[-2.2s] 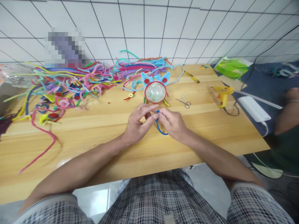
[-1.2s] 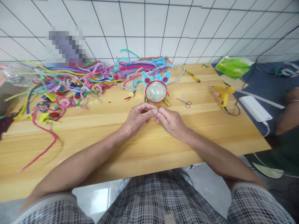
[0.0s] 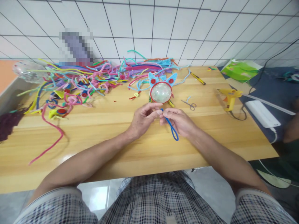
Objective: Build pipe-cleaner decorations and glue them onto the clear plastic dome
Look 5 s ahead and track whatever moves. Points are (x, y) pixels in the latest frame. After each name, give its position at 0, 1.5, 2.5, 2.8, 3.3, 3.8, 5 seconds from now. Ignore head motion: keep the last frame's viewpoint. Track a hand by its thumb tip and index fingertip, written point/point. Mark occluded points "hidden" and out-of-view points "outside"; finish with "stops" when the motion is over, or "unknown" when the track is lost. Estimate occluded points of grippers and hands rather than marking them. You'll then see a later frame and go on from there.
dark blue pipe cleaner: (171, 127) (163, 128) stops

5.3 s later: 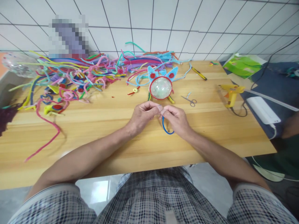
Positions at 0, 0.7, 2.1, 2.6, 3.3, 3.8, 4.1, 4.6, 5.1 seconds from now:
dark blue pipe cleaner: (164, 124) (160, 123) (166, 118) (171, 109) (168, 116) (171, 113) stops
left hand: (165, 109)/(160, 110) (164, 106)/(158, 109) (171, 113)/(168, 119) (172, 120)/(168, 129) (171, 115)/(168, 120) (177, 125)/(169, 126) (180, 130)/(168, 129) (182, 131)/(166, 129) (181, 137)/(170, 133)
right hand: (159, 109)/(161, 118) (160, 108)/(157, 117) (163, 104)/(164, 113) (171, 97)/(170, 106) (166, 102)/(166, 111) (169, 100)/(169, 109) stops

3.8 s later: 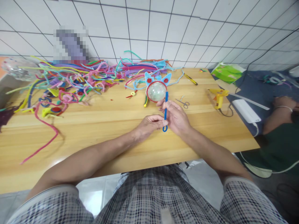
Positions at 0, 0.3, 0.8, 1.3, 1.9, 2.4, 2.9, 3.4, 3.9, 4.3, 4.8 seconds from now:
dark blue pipe cleaner: (166, 113) (166, 113) (166, 113) (166, 113) (165, 114) (166, 114) (166, 112) (167, 101) (165, 104) (169, 105) (152, 111)
left hand: (172, 123)/(164, 125) (174, 128)/(164, 128) (176, 128)/(162, 128) (175, 133)/(166, 132) (176, 136)/(165, 135) (177, 137)/(164, 137) (173, 126)/(161, 130) (156, 108)/(154, 112) (155, 106)/(151, 110) (159, 107)/(154, 111) (165, 111)/(160, 115)
right hand: (164, 101)/(164, 109) (165, 101)/(164, 109) (165, 100)/(164, 109) (164, 102)/(164, 110) (163, 104)/(163, 112) (164, 103)/(165, 112) (166, 100)/(163, 107) (173, 94)/(174, 97) (175, 100)/(175, 101) (184, 101)/(180, 101) (174, 106)/(165, 109)

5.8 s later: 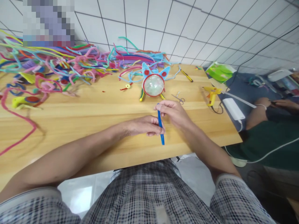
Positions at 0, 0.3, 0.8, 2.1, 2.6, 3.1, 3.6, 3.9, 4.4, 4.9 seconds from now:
dark blue pipe cleaner: (161, 124) (161, 120) (162, 121) (162, 120) (162, 120) (160, 119) (162, 115) (162, 118) (162, 114) (162, 115)
left hand: (166, 135)/(161, 134) (171, 124)/(162, 127) (169, 130)/(165, 134) (168, 134)/(164, 137) (166, 132)/(163, 133) (169, 123)/(164, 124) (164, 124)/(164, 127) (166, 122)/(165, 126) (166, 123)/(164, 125) (161, 110)/(155, 112)
right hand: (153, 106)/(154, 109) (160, 100)/(162, 106) (157, 100)/(159, 107) (157, 96)/(160, 103) (159, 98)/(159, 105) (160, 101)/(161, 110) (163, 99)/(164, 108) (164, 98)/(164, 106) (164, 100)/(163, 107) (160, 103)/(162, 111)

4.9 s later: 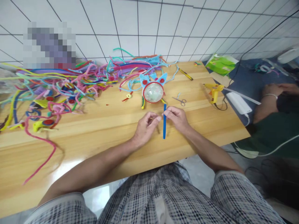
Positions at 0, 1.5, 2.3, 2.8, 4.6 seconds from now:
dark blue pipe cleaner: (164, 122) (162, 125) (157, 126) (159, 129) (161, 121)
clear plastic dome with blue ears and red rim: (153, 92) (153, 92) (153, 92) (153, 92) (173, 75)
right hand: (161, 111)/(164, 118) (161, 120)/(161, 117) (160, 118)/(162, 119) (163, 120)/(163, 122) (169, 81)/(175, 71)

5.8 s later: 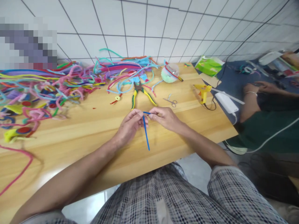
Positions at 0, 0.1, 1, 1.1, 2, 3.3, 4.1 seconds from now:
dark blue pipe cleaner: (145, 123) (146, 122) (144, 126) (143, 126) (108, 103) (125, 106) (128, 107)
pliers with yellow-green handles: (140, 91) (140, 91) (140, 91) (140, 91) (140, 89) (142, 109) (145, 110)
short red pipe cleaner piece: hidden hidden hidden hidden (105, 106) (86, 133) (86, 133)
left hand: (145, 113)/(142, 117) (145, 112)/(144, 117) (150, 118)/(146, 122) (151, 119)/(146, 122) (107, 82)/(102, 93) (146, 112)/(142, 116) (150, 117)/(145, 118)
right hand: (149, 117)/(148, 119) (150, 116)/(149, 118) (150, 116)/(147, 119) (150, 116)/(147, 119) (152, 94)/(150, 91) (151, 129)/(143, 124) (146, 128)/(148, 126)

